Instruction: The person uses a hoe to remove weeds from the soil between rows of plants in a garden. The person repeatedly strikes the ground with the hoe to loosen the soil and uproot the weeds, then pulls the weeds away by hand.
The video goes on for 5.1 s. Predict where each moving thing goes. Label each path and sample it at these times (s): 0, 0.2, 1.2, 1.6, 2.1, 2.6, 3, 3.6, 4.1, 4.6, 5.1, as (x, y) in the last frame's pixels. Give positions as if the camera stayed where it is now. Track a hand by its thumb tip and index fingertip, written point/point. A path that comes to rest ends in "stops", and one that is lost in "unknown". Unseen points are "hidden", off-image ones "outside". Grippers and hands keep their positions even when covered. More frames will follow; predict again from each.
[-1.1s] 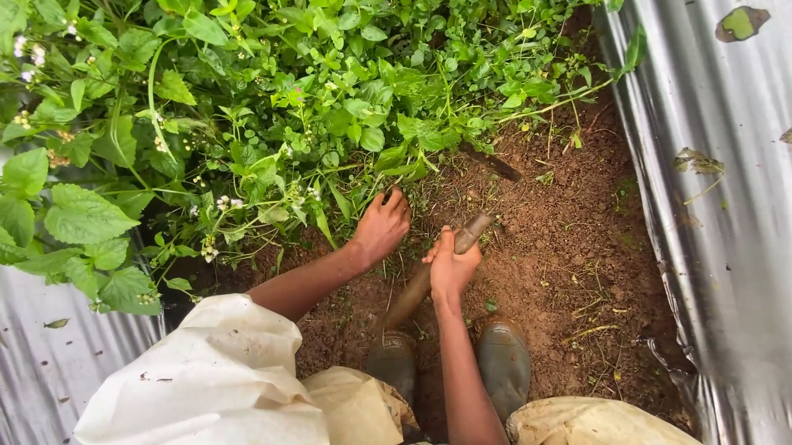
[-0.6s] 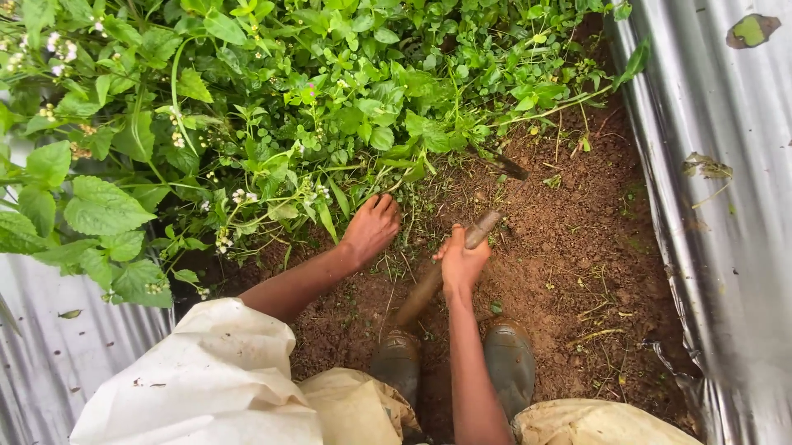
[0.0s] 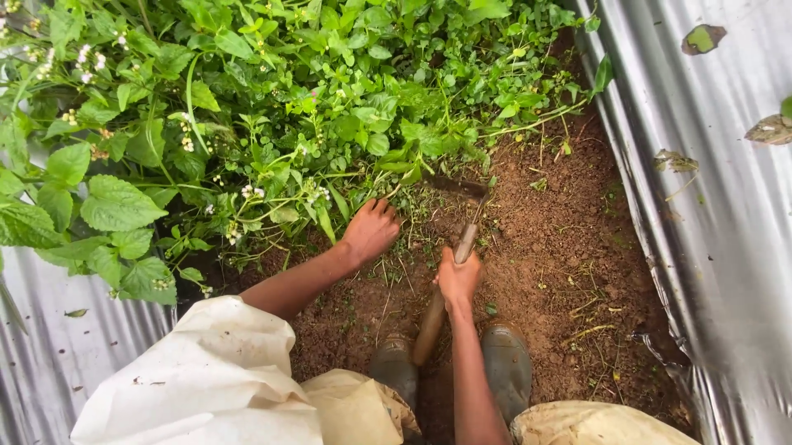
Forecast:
small wooden-handled hoe: (462, 252) (468, 246) (461, 254) (458, 263) (469, 252) (480, 240) (486, 236) (468, 247) (483, 241) (485, 248) (474, 243)
left hand: (385, 225)/(390, 221) (406, 214)/(411, 211) (463, 263)/(458, 244) (483, 248)/(475, 245) (415, 230)/(420, 225) (414, 235)/(419, 214) (413, 247)/(413, 223) (401, 238)/(403, 222) (403, 237)/(405, 222) (403, 241)/(404, 223) (396, 233)/(397, 224)
right hand: (447, 250)/(444, 258) (454, 239)/(451, 245) (453, 248)/(452, 252) (456, 252)/(452, 253) (453, 243)/(454, 253) (464, 235)/(463, 241) (470, 230)/(469, 234) (452, 243)/(449, 248) (470, 242)/(467, 247) (471, 239)/(467, 244) (458, 238)/(454, 242)

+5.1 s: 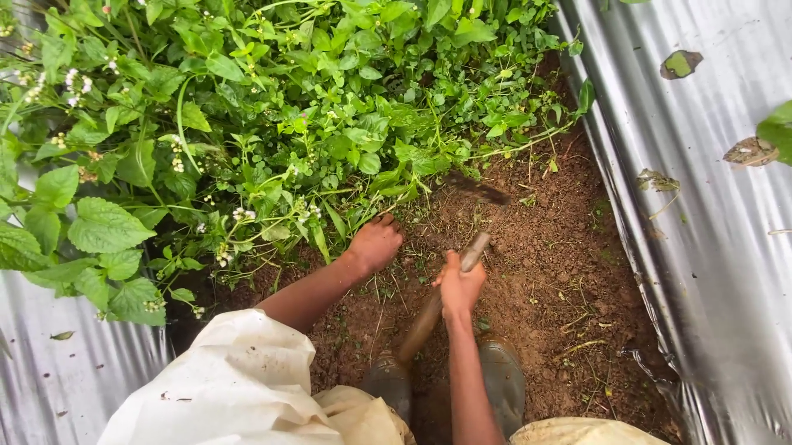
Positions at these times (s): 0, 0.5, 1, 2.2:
small wooden-handled hoe: (467, 261) (468, 257) (447, 265) (479, 297)
left hand: (390, 250)/(391, 241) (390, 252)/(390, 242) (384, 251)/(385, 242) (400, 233)/(394, 232)
right hand: (450, 256)/(447, 260) (448, 253)/(446, 257) (434, 260)/(433, 261) (463, 283)/(461, 287)

